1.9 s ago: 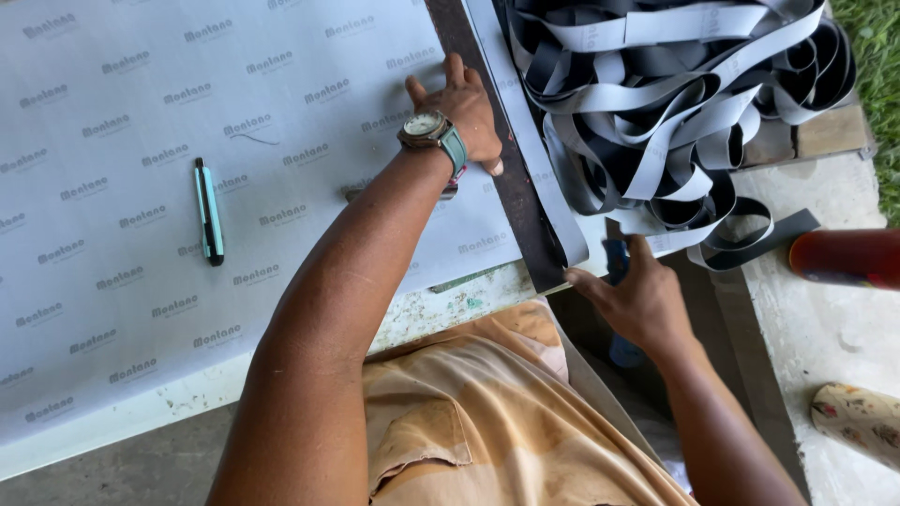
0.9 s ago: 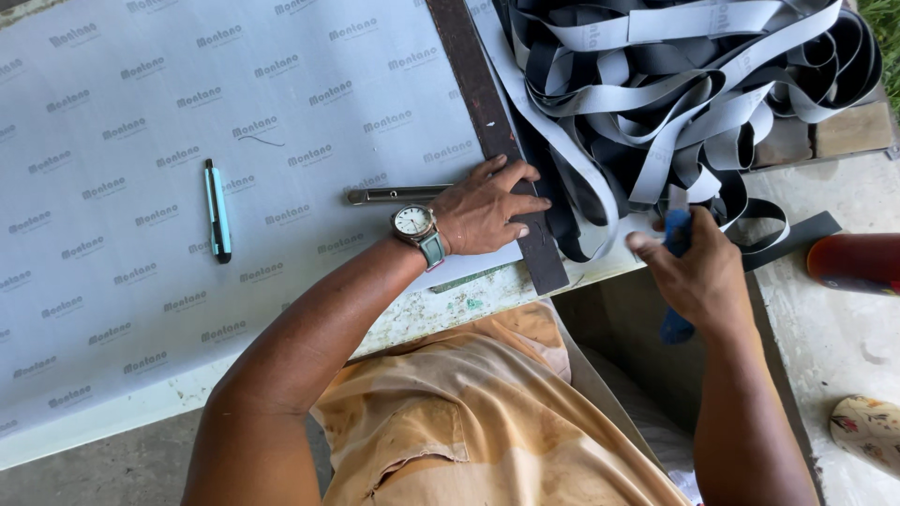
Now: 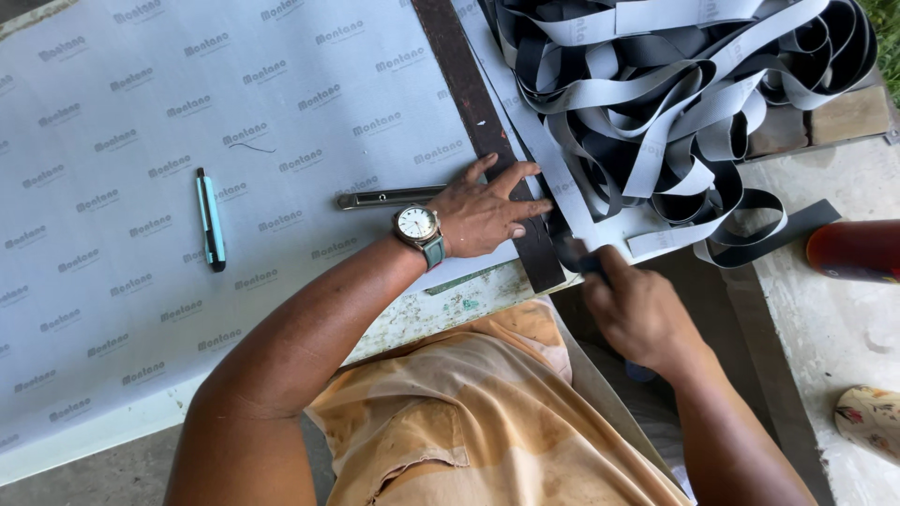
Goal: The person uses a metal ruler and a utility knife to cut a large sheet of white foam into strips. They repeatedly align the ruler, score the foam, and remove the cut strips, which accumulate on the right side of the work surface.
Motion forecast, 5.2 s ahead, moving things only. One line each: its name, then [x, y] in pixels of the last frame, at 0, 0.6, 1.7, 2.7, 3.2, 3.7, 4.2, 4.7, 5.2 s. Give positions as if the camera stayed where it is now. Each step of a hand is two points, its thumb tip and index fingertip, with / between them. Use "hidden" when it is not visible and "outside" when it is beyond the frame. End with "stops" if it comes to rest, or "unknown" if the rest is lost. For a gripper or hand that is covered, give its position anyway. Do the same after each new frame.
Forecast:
blue utility knife: [613, 309] [587, 284] [618, 328] [671, 164] [642, 293] [577, 240] [573, 238] [573, 245] [650, 238]
white and black foam strip: [523, 121] [523, 121] [523, 121] [525, 104] [522, 106] [522, 106] [522, 106] [522, 106] [533, 105]
left hand: [521, 228]/[548, 206] [518, 233]/[557, 206] [515, 235]/[551, 201] [523, 237]/[534, 169] [521, 245]/[536, 167] [519, 247]/[531, 160] [518, 245]/[527, 153] [518, 240]/[527, 148] [524, 235]/[530, 122]
right hand: [593, 275]/[604, 274] [559, 253]/[576, 250] [580, 280]/[589, 263] [643, 145]/[678, 148] [629, 244]/[638, 241] [553, 211]/[573, 212] [540, 204]/[561, 207] [543, 223]/[559, 216] [626, 209]/[649, 196]

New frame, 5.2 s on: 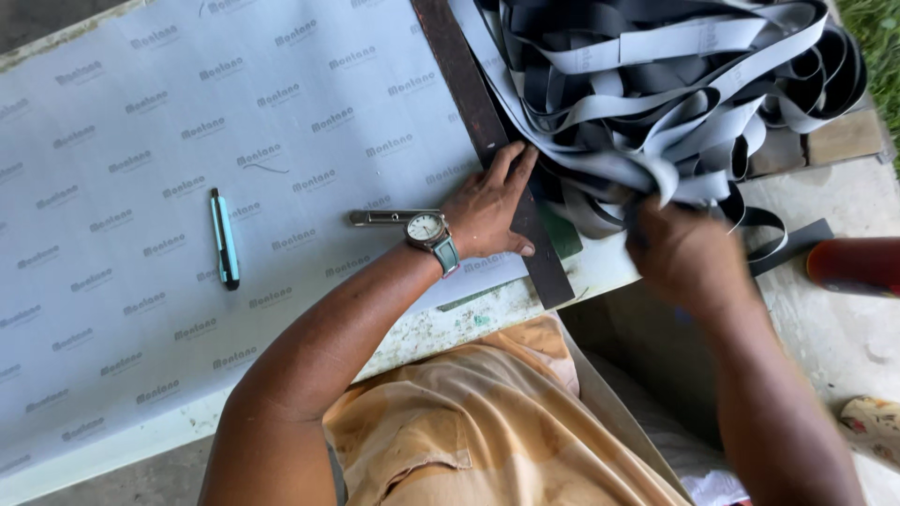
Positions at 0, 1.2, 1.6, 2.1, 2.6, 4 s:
blue utility knife: [651, 253] [523, 24] [552, 13] [594, 192] [542, 172] [563, 214]
white and black foam strip: [529, 129] [501, 46] [484, 44] [495, 69] stops
left hand: [527, 254]/[528, 146] [469, 111]/[435, 3] [464, 115]/[457, 21] [466, 112]/[463, 33] [456, 122]/[461, 35] [453, 116]/[455, 12]
right hand: [626, 226]/[648, 212] [505, 21]/outside [518, 21]/outside [553, 193]/[570, 150] [515, 136]/[534, 135] [514, 187]/[536, 182]

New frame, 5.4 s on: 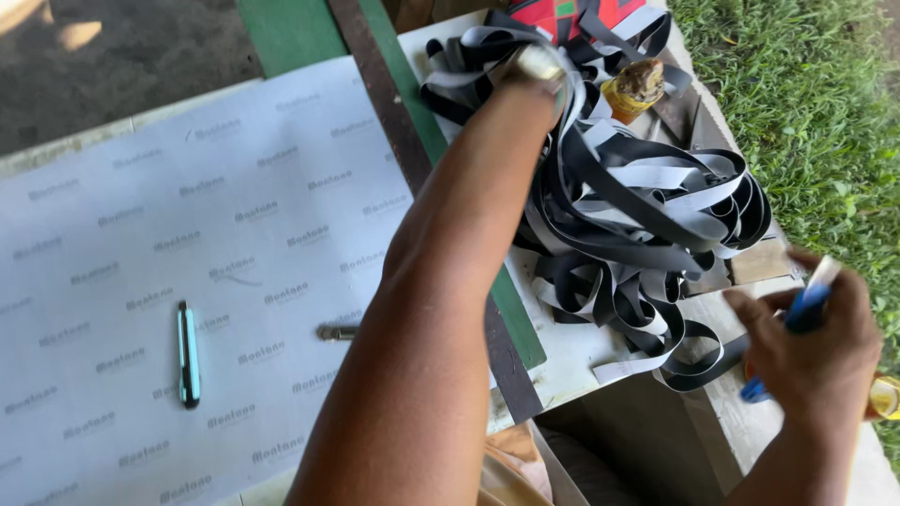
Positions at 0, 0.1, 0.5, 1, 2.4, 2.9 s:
blue utility knife: [795, 323] [707, 362] [603, 403] [600, 356] [526, 220] [528, 218]
long dark metal ruler: [420, 180] [420, 180] [496, 225] [477, 192] [462, 192] [462, 192]
white and black foam strip: [570, 141] [594, 136] [514, 203] [505, 161] [471, 152] [477, 152]
left hand: [565, 137]/[563, 86] [586, 116]/[589, 63] [483, 172]/[475, 137] [494, 169]/[493, 95] [453, 109]/[462, 94] [483, 123]/[469, 111]
right hand: [716, 299]/[769, 272] [647, 343]/[693, 317] [567, 422]/[592, 353] [565, 358]/[585, 324] [521, 180]/[519, 161] [521, 177]/[518, 164]

